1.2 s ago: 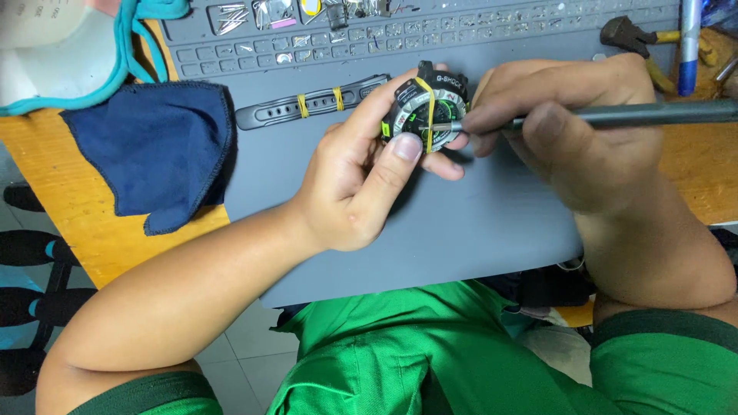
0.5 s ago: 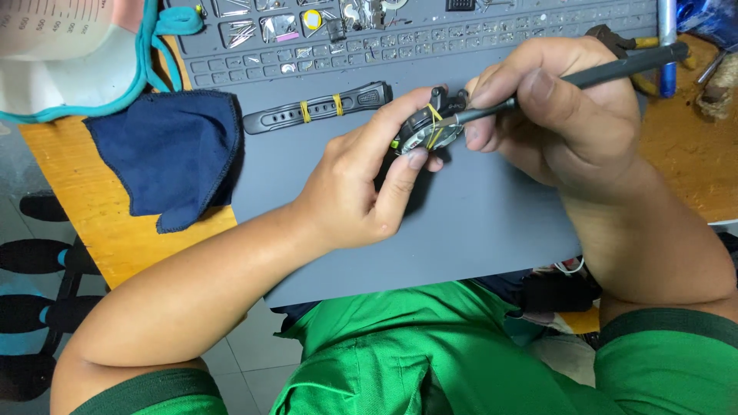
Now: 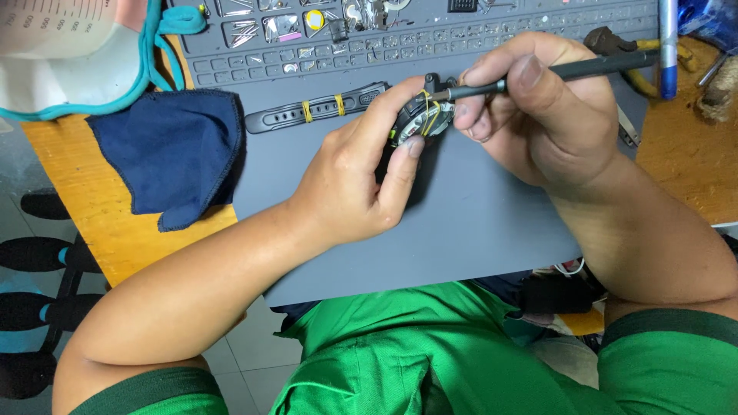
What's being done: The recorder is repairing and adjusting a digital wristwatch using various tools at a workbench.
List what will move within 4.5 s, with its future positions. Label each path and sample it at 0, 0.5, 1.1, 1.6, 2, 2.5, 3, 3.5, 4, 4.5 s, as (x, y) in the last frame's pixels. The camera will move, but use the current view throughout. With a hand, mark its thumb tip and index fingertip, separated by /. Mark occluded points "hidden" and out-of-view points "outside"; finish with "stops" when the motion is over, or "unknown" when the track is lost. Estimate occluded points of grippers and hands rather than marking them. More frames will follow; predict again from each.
black and green wristwatch with yellow rubber band: (423, 116) (425, 115) (442, 125) (436, 117) (419, 138) (418, 136) (414, 148) (419, 147) (401, 86) (418, 87)
dark gray precision screwdriver: (548, 76) (556, 78) (586, 94) (564, 107) (545, 105) (546, 97) (544, 104) (578, 75) (483, 115) (483, 115)
left hand: (412, 146)/(417, 85) (415, 142)/(424, 83) (437, 156)/(444, 106) (441, 152)/(427, 104) (435, 163)/(399, 135) (447, 171)/(389, 150) (445, 166)/(400, 136) (449, 168)/(433, 134) (373, 104)/(409, 66) (410, 136)/(413, 61)
right hand: (523, 67)/(477, 78) (528, 70)/(482, 75) (540, 108)/(494, 121) (504, 115)/(462, 130) (501, 111)/(460, 131) (515, 97)/(476, 117) (502, 111)/(462, 127) (560, 54)/(510, 64) (493, 103)/(468, 95) (428, 114)/(444, 111)

